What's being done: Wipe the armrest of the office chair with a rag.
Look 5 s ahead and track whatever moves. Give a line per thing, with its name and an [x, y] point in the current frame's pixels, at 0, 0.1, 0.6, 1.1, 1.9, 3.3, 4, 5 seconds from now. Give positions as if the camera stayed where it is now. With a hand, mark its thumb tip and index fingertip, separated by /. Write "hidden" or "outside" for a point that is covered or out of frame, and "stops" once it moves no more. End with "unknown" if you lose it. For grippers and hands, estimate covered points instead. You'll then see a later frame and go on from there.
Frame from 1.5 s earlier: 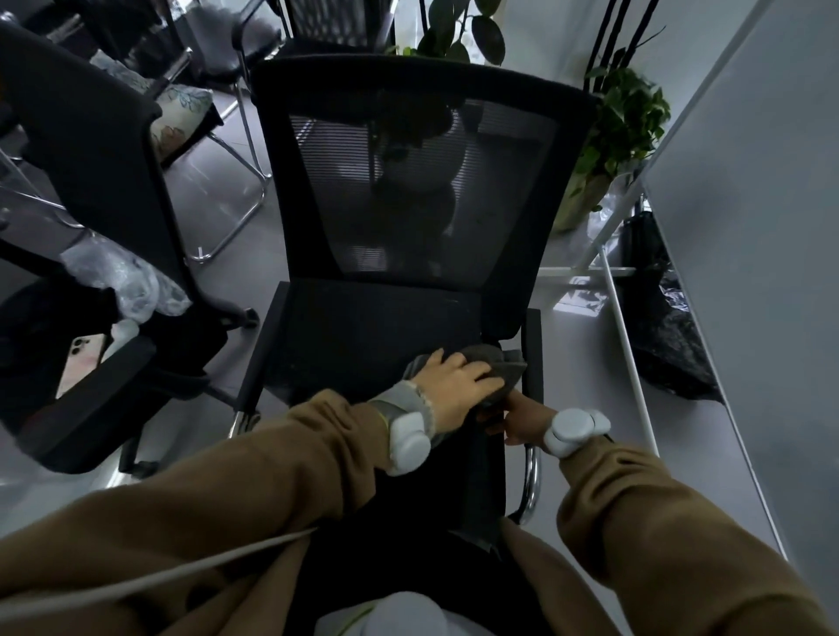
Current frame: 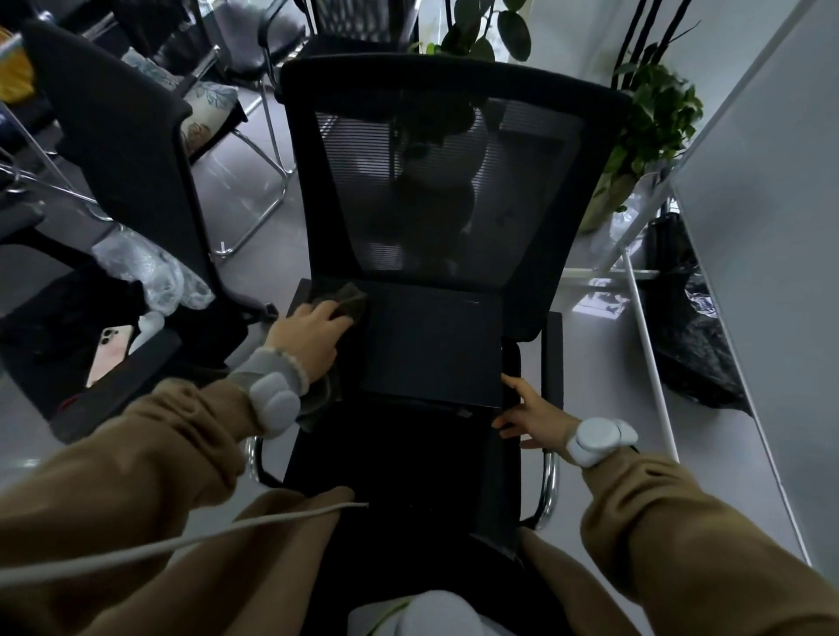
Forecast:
dark gray rag: [333, 338] [307, 341] [287, 386] [294, 334] [305, 394] [443, 292] [309, 340] [300, 374]
left hand: [328, 340]/[348, 314] [303, 348]/[319, 320] [275, 400]/[310, 391] [294, 323]/[322, 300] [300, 402]/[332, 392] [426, 317]/[451, 292] [298, 358]/[330, 344] [281, 396]/[310, 382]

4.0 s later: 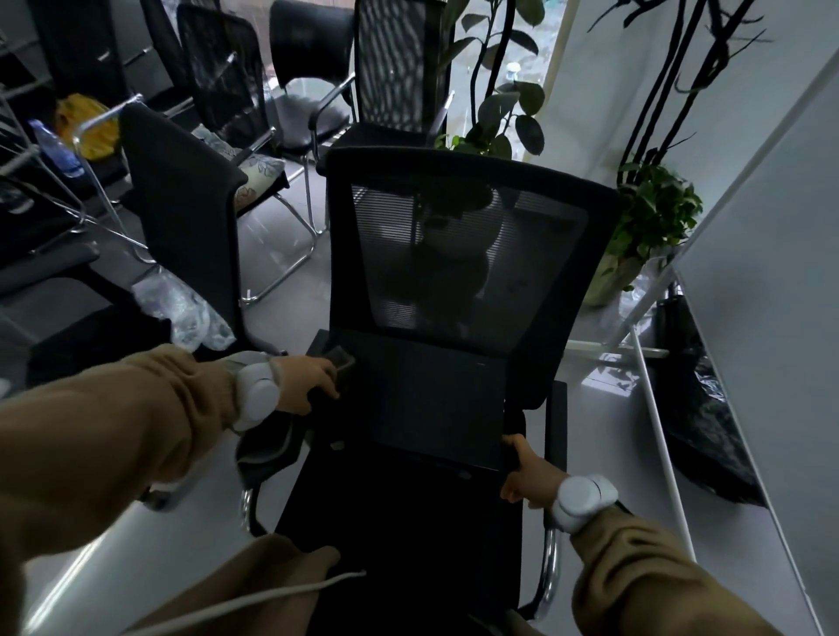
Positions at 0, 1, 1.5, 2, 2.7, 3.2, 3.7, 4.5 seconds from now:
dark gray rag: [321, 387] [308, 419] [313, 376] [347, 398] [298, 429] [339, 385] [352, 420] [249, 410]
left hand: [308, 403]/[340, 392] [287, 439]/[317, 427] [300, 382]/[330, 353] [316, 420]/[349, 395] [274, 438]/[312, 420] [317, 395]/[351, 364] [327, 440]/[359, 411] [230, 421]/[269, 393]
right hand: [511, 484]/[497, 439] [495, 490]/[498, 444] [494, 493]/[497, 438] [496, 496]/[497, 440] [497, 495]/[499, 438] [499, 495]/[499, 437] [499, 495]/[498, 439] [486, 381]/[473, 345]

